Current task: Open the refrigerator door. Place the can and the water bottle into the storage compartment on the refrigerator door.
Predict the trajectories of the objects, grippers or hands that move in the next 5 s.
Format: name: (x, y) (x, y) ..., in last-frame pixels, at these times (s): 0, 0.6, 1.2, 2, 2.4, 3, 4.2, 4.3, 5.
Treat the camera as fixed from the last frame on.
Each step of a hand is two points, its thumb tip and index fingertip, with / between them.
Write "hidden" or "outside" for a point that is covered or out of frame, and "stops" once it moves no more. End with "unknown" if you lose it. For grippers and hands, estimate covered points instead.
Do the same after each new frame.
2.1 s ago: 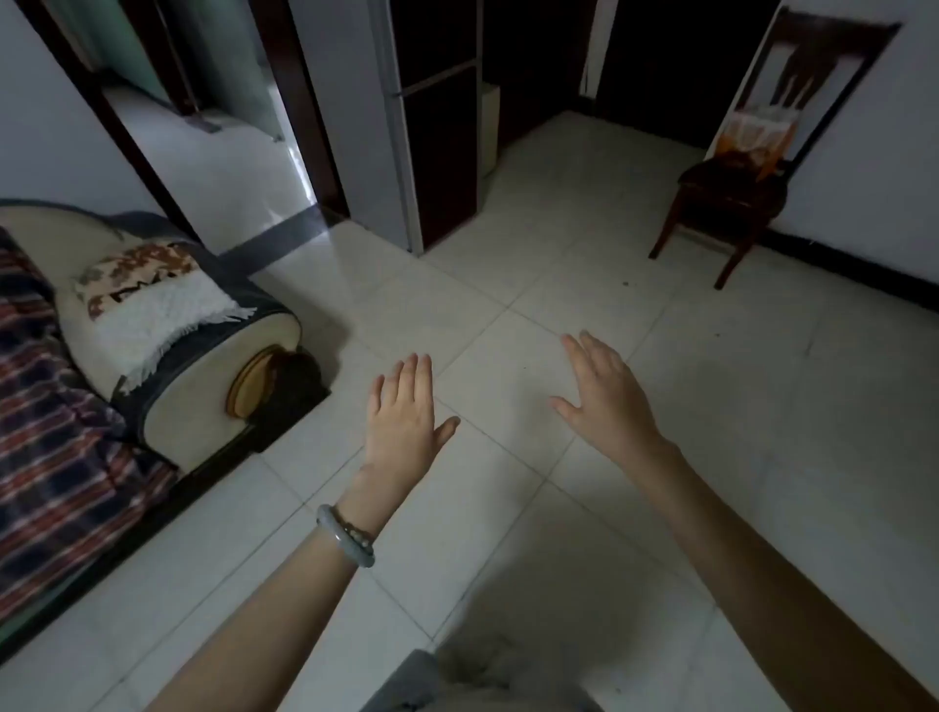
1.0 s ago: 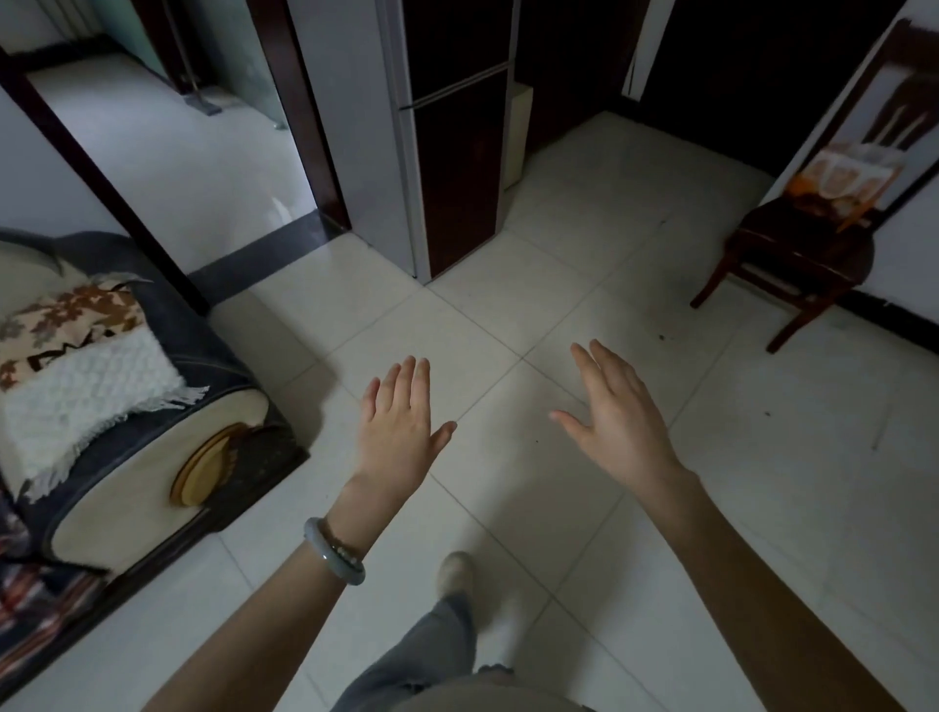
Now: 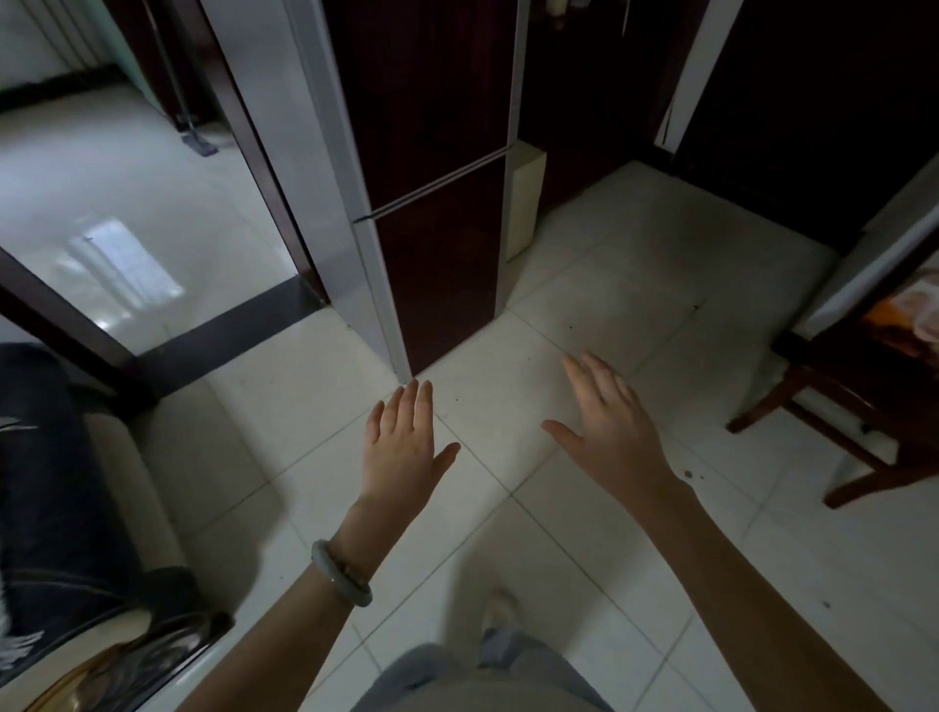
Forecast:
upper refrigerator door: (425, 92) (425, 92) (425, 92) (425, 92) outside outside outside outside outside
left hand: (459, 436)/(422, 377) (449, 295)/(414, 259) (404, 199)/(372, 166) (321, 18)/outside (317, 24)/(291, 11) (379, 69)/(347, 11) (660, 95)/(660, 40) (653, 87)/(652, 35) (653, 0)/outside
right hand: (547, 423)/(571, 355) (510, 277)/(521, 227) (442, 172)/(445, 130) (326, 4)/outside (325, 3)/outside (391, 12)/outside (698, 70)/(732, 2) (702, 60)/outside (696, 1)/outside

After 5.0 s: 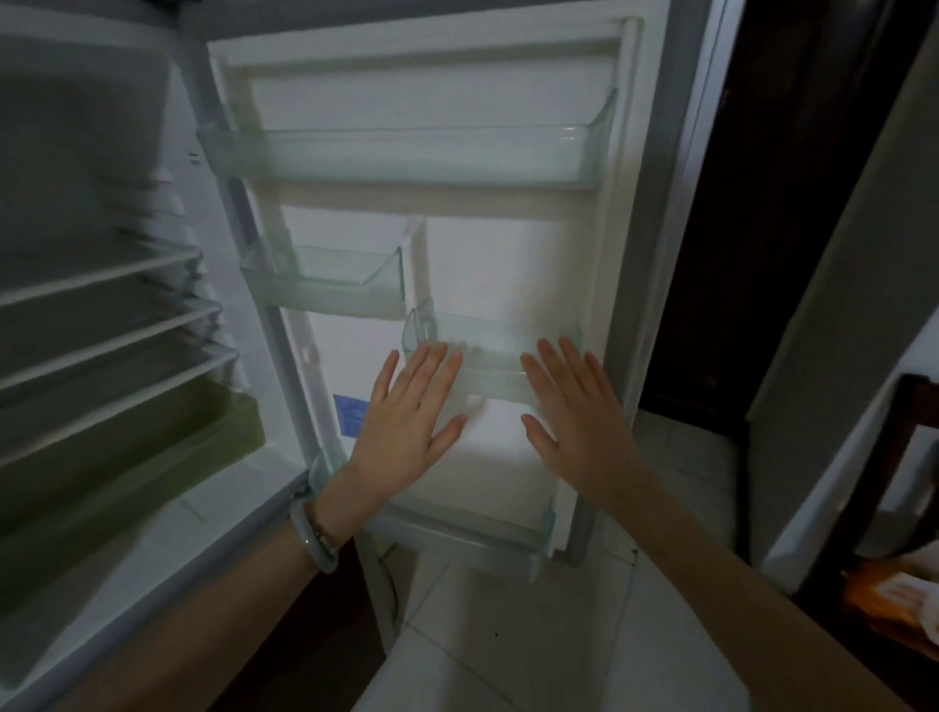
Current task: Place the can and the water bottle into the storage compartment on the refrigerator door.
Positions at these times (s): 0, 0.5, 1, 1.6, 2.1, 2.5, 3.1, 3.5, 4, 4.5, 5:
upper refrigerator door: (440, 272) (439, 233) stops
left hand: (463, 409)/(453, 350) (504, 367)/(498, 316) (513, 353)/(508, 302) (515, 338)/(510, 283) (534, 345)/(515, 297) (696, 476)/(679, 434) outside outside outside outside outside
right hand: (526, 413)/(529, 356) (568, 372)/(568, 314) (572, 344)/(569, 289) (568, 342)/(565, 294) (608, 397)/(619, 342) (771, 498)/(785, 436) outside outside outside outside outside

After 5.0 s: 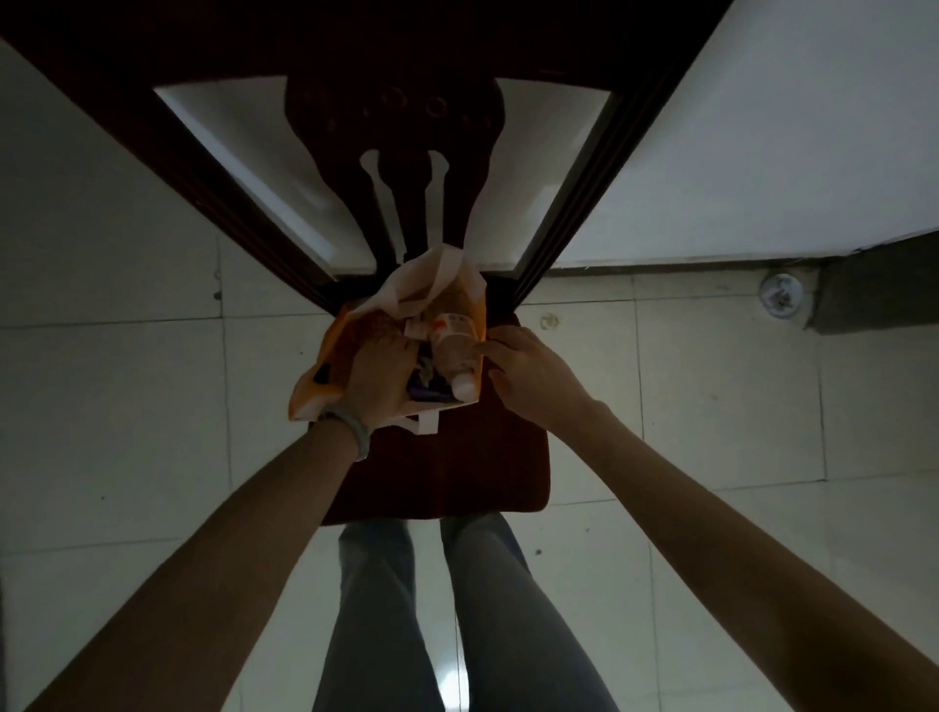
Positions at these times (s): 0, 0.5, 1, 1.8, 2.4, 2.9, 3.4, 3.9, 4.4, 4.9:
blue soda can: (427, 379) (352, 363) (300, 396) outside hidden hidden hidden hidden hidden hidden
white-capped water bottle: (456, 352) (449, 335) (332, 448) outside hidden hidden hidden hidden hidden hidden
left hand: (437, 376)/(421, 357) (359, 414)/(313, 371) (309, 445)/(250, 393) outside unknown
right hand: (499, 373)/(481, 350) (458, 396)/(444, 355) (434, 340)/(436, 316) outside unknown

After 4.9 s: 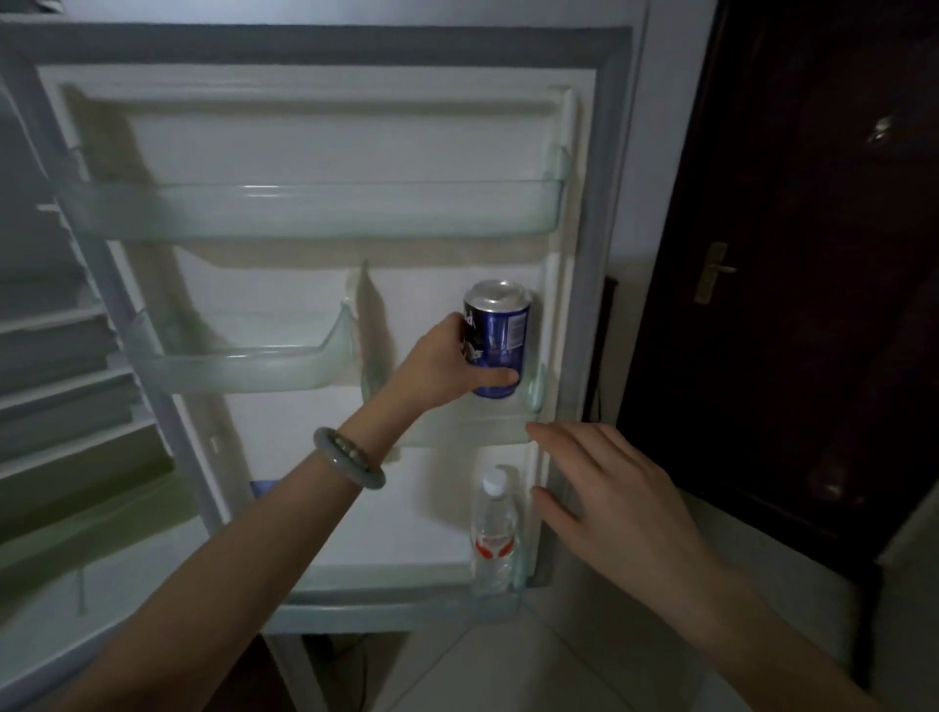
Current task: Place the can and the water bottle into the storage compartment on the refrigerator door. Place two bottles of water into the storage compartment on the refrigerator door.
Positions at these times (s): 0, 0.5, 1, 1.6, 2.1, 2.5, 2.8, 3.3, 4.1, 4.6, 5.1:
blue soda can: (496, 338) (504, 363) (506, 371) stops
left hand: (511, 378)/(481, 337) (523, 400)/(472, 346) (556, 569)/(558, 497) outside outside outside outside outside outside outside outside
right hand: (537, 498)/(533, 432) (556, 495)/(553, 427) (612, 566)/(617, 497) outside unknown

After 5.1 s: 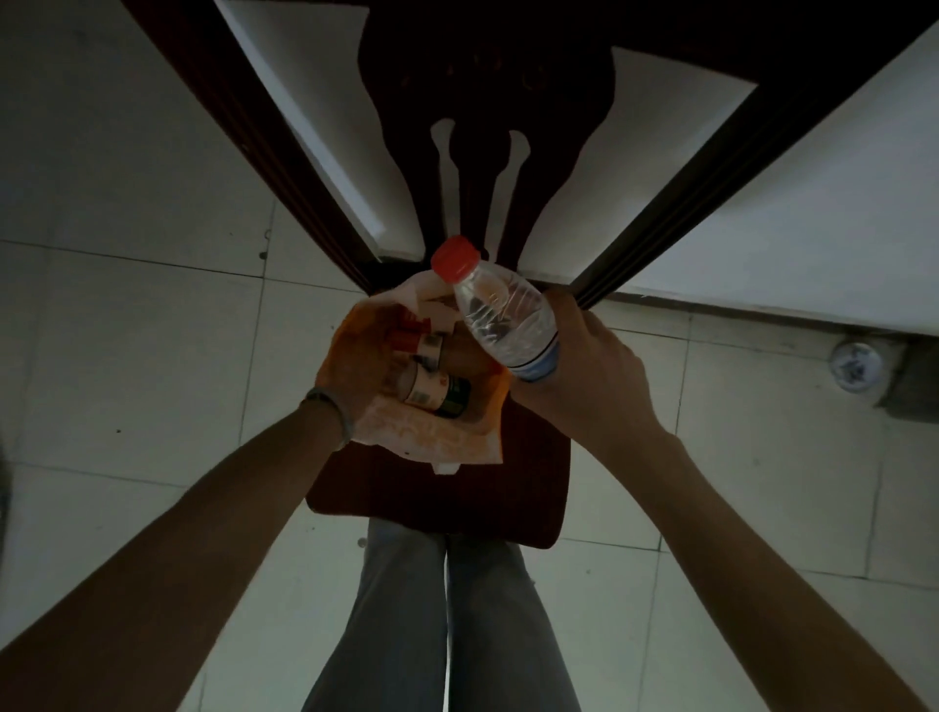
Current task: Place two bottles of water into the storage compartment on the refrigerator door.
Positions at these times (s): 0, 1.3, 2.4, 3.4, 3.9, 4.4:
green-capped water bottle: (425, 388) outside hidden hidden hidden hidden

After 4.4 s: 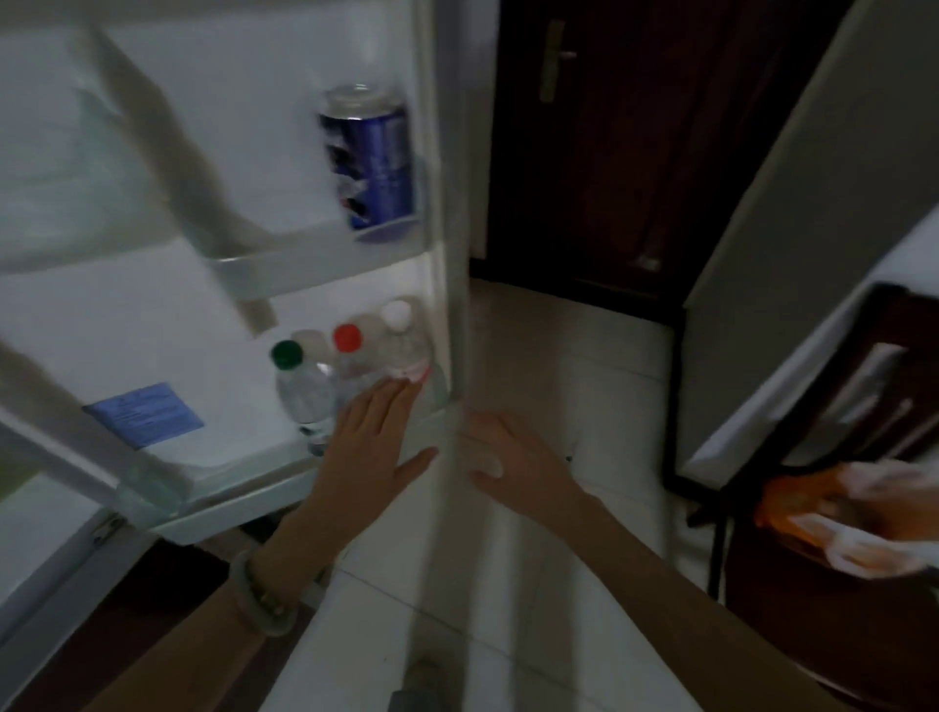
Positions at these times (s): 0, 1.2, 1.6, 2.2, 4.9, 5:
red-capped water bottle with dark and red label: hidden (813, 511) (813, 511) (806, 518) (841, 471) (849, 473)
left hand: (439, 437)/(412, 389) outside (928, 529)/(916, 506) (859, 555)/(840, 531) (919, 477)/(857, 454) (931, 481)/(870, 457)
right hand: (470, 470)/(471, 412) outside outside outside outside outside

